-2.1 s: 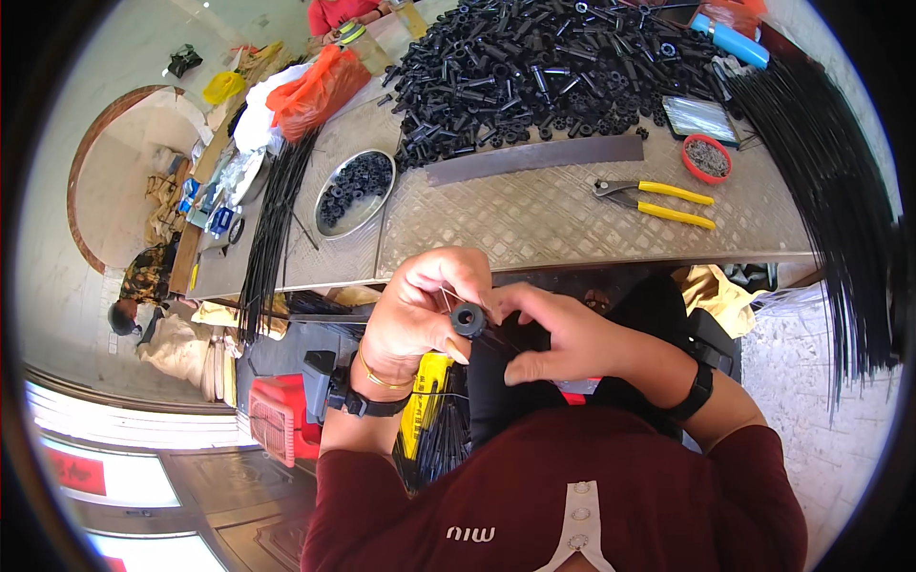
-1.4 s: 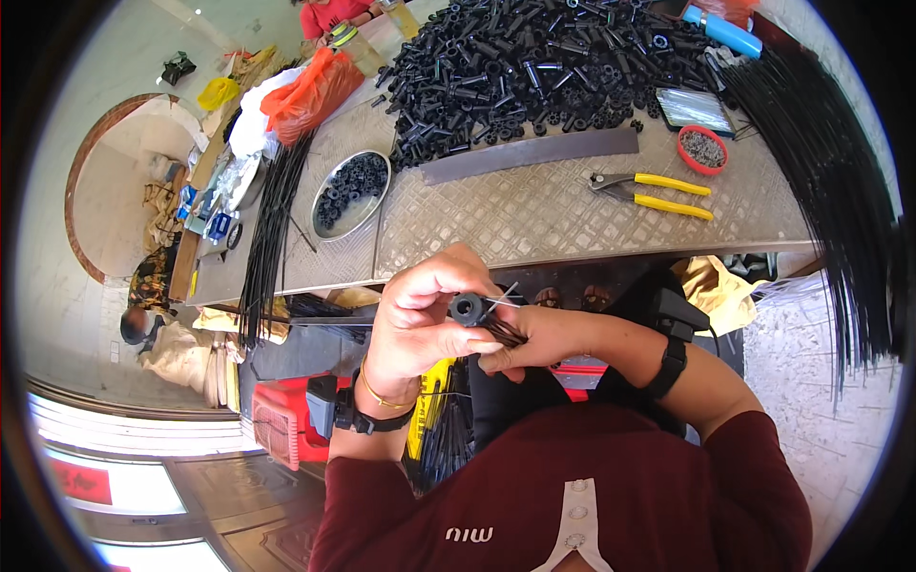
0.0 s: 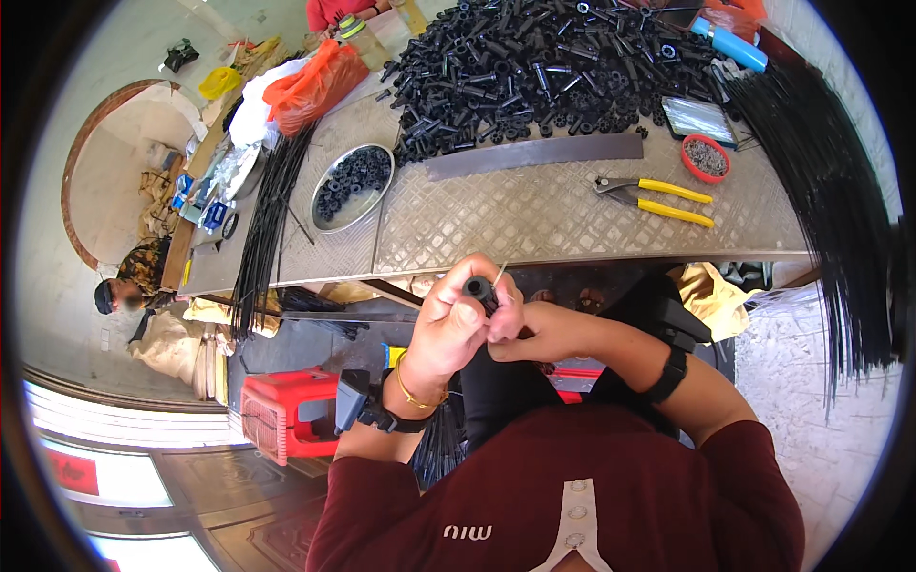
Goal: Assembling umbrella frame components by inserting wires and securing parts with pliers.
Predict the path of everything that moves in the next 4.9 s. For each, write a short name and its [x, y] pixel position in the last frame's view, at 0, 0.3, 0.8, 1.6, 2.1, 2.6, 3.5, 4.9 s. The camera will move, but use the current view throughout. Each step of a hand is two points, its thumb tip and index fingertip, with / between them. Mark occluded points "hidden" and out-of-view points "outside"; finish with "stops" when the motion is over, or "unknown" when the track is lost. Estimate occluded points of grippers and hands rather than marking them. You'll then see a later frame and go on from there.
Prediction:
black umbrella rib assembly with plastic hub: [482, 295] [498, 294] [512, 289] [528, 277] [571, 311] [528, 314] [521, 290] [497, 315]
yellow-handled cutting pliers: [653, 197] [653, 197] [653, 197] [653, 197] [653, 197] [644, 207] [597, 251] [599, 330]
left hand: [460, 310]/[499, 297] [492, 303]/[508, 292] [507, 294]/[521, 288] [534, 278]/[542, 282] [551, 288]/[565, 292] [525, 301]/[561, 299] [476, 250]/[534, 267] [553, 354]/[544, 302]
right hand: [494, 352]/[491, 342] [518, 315]/[510, 260] [530, 299]/[527, 264] [562, 290]/[577, 287] [576, 277]/[582, 291] [659, 233]/[664, 210] [646, 242]/[636, 223] [651, 370]/[610, 307]

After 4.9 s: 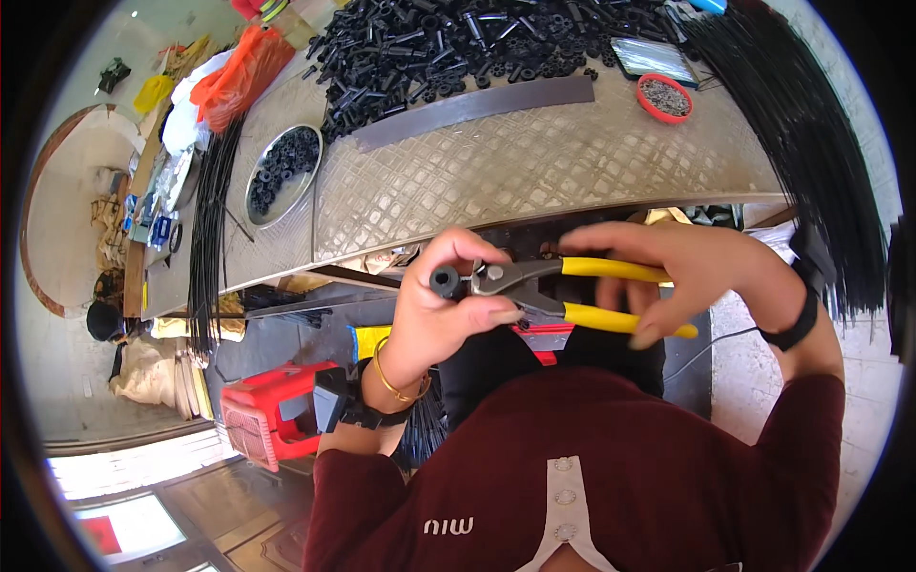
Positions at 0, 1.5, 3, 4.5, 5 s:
black umbrella rib assembly with plastic hub: [448, 283] [483, 280] [462, 258] [474, 260] [517, 250]
yellow-handled cutting pliers: [570, 290] [583, 297] [596, 280] [690, 56] [550, 126]
left hand: [519, 319]/[501, 261] [478, 282]/[551, 257] [406, 247]/[515, 228] [437, 225]/[508, 223] [490, 206]/[549, 194]
right hand: [635, 327]/[579, 259] [614, 310]/[609, 325] [617, 311]/[601, 309] [673, 68]/[678, 87] [543, 172]/[552, 177]

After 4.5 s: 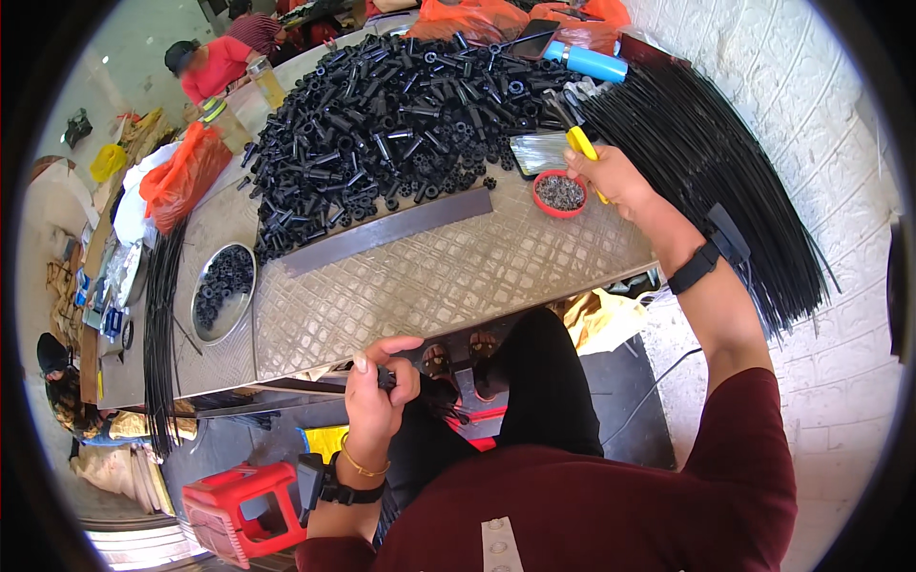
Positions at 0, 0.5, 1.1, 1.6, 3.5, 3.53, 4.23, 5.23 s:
black umbrella rib assembly with plastic hub: [389, 379] [423, 368] [421, 380] [429, 397] [425, 396] [425, 396] [429, 405] [369, 394]
yellow-handled cutting pliers: [580, 140] [441, 255] [429, 283] [431, 278] [433, 310] [434, 310] [415, 336] [440, 367]
left hand: [354, 354]/[416, 342] [394, 336]/[447, 315] [398, 352]/[443, 329] [408, 354]/[439, 309] [387, 354]/[412, 317] [388, 355]/[412, 318] [379, 355]/[399, 318] [335, 364]/[400, 351]
right hand: [563, 158]/[570, 174] [437, 298]/[448, 298] [430, 333]/[438, 309] [430, 314]/[437, 289] [423, 354]/[420, 364] [423, 355]/[421, 364] [418, 379]/[421, 362] [474, 366]/[460, 347]

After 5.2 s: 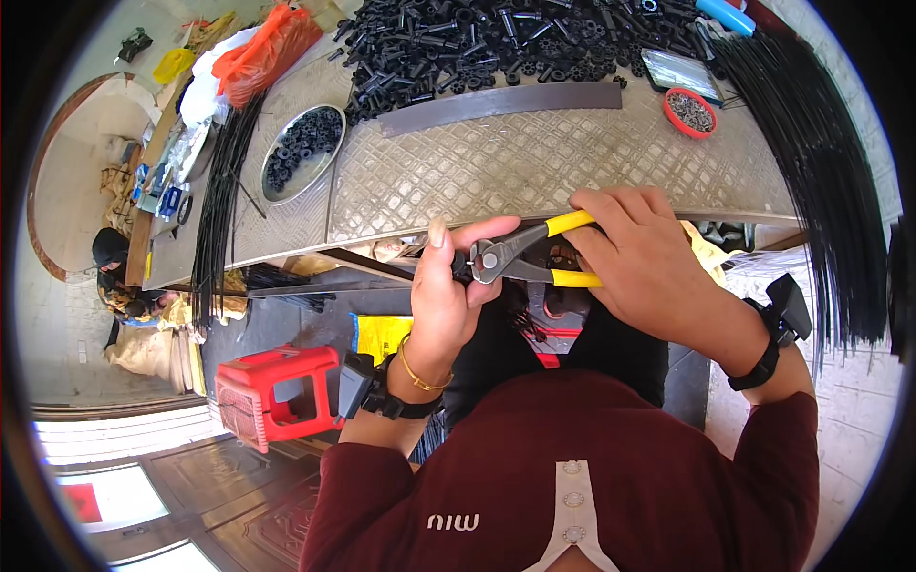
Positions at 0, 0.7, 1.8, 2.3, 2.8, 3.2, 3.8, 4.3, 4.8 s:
yellow-handled cutting pliers: [552, 252] [551, 257] [549, 250] [640, 140] [641, 154] stops
bundle of black umbrella ribs: hidden hidden hidden hidden hidden hidden [816, 166] [836, 105] hidden
left hand: [432, 225]/[511, 224] [431, 226]/[509, 234] [416, 215]/[476, 204] unknown
right hand: [594, 259]/[583, 233] [595, 270]/[597, 254] [584, 275]/[583, 250] [655, 148]/[651, 128] [686, 195]/[685, 167] [792, 189]/[800, 183] [811, 172]/[818, 170] [826, 98]/[837, 113] unknown

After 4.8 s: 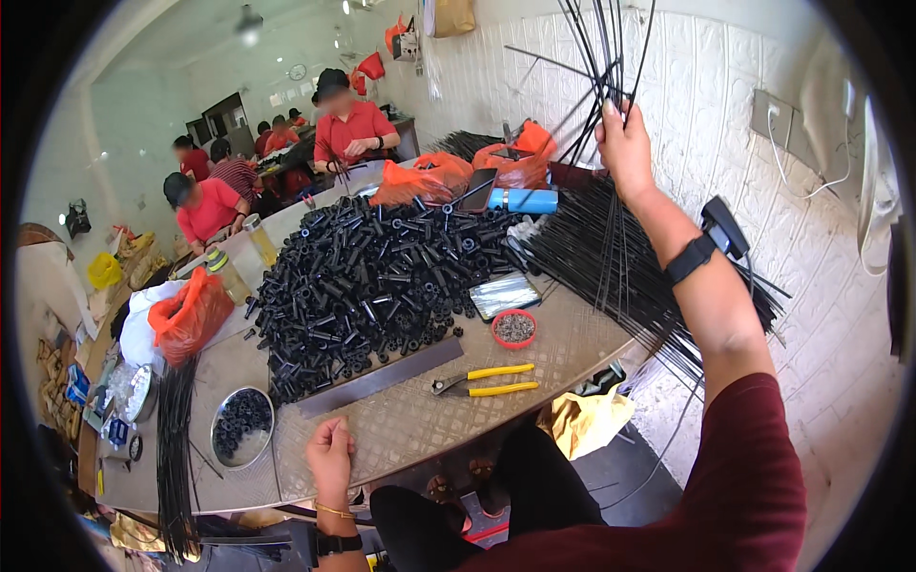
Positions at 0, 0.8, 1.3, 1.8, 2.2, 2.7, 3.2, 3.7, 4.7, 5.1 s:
bundle of black umbrella ribs: [615, 114] [446, 280] [359, 345] [396, 262] [332, 403] [323, 477] [470, 493] [478, 490] [481, 485] [539, 432]
left hand: [343, 422]/[349, 423] [377, 414]/[401, 401] [322, 421]/[347, 427] [318, 435]/[323, 442] [314, 439]/[318, 434] [361, 512]/[274, 433] [477, 481]/[473, 471] [493, 482]/[485, 457] [460, 471]/[485, 456] [551, 481]/[564, 454]
right hand: [604, 111]/[605, 118] [461, 295]/[470, 296] [392, 356]/[407, 362] [409, 256]/[416, 257] [360, 417]/[370, 414] [394, 501]/[379, 484] [520, 521]/[514, 513] [504, 503]/[506, 520] [516, 477]/[508, 512] [549, 340]/[471, 423]

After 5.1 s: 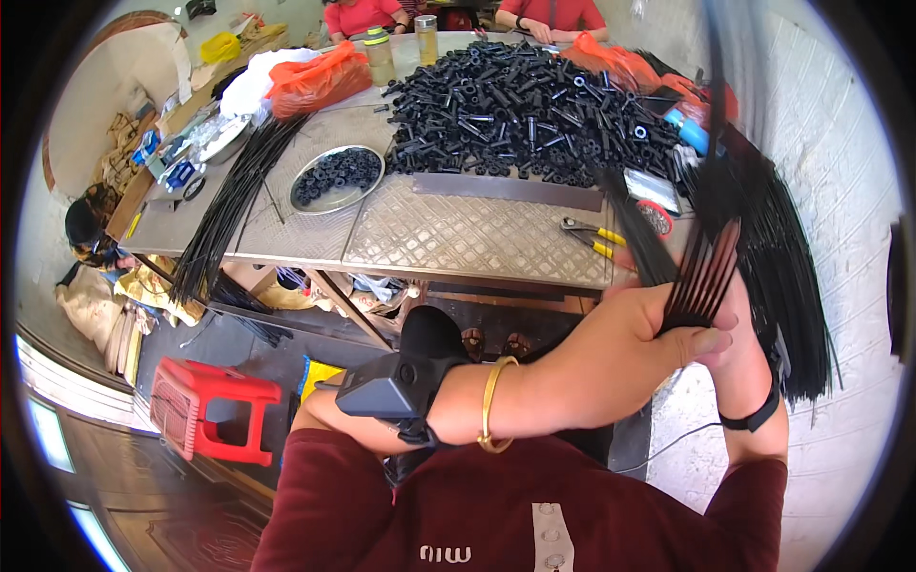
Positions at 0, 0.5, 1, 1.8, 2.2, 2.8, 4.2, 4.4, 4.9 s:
bundle of black umbrella ribs: [697, 286] [562, 218] [553, 206] [516, 239] [533, 199] [554, 187] [529, 197] [526, 202] [534, 222]
thin silver wire: hidden hidden hidden hidden hidden [647, 194] [563, 203] [566, 206] [574, 236]
left hand: [700, 331]/[711, 317] [553, 274]/[564, 271] [550, 275]/[558, 271] [494, 299]/[517, 214] [535, 258]/[554, 224] [541, 241]/[559, 224] [535, 213]/[547, 191] [534, 219]/[547, 197] [550, 252]/[567, 223]
right hand: [733, 216]/[629, 249] [570, 106]/[550, 134] [550, 156]/[539, 168] [526, 294]/[511, 274] [512, 286]/[493, 248] [656, 196]/[657, 194] [608, 209]/[599, 195] [607, 212]/[598, 199] [617, 249]/[602, 230]

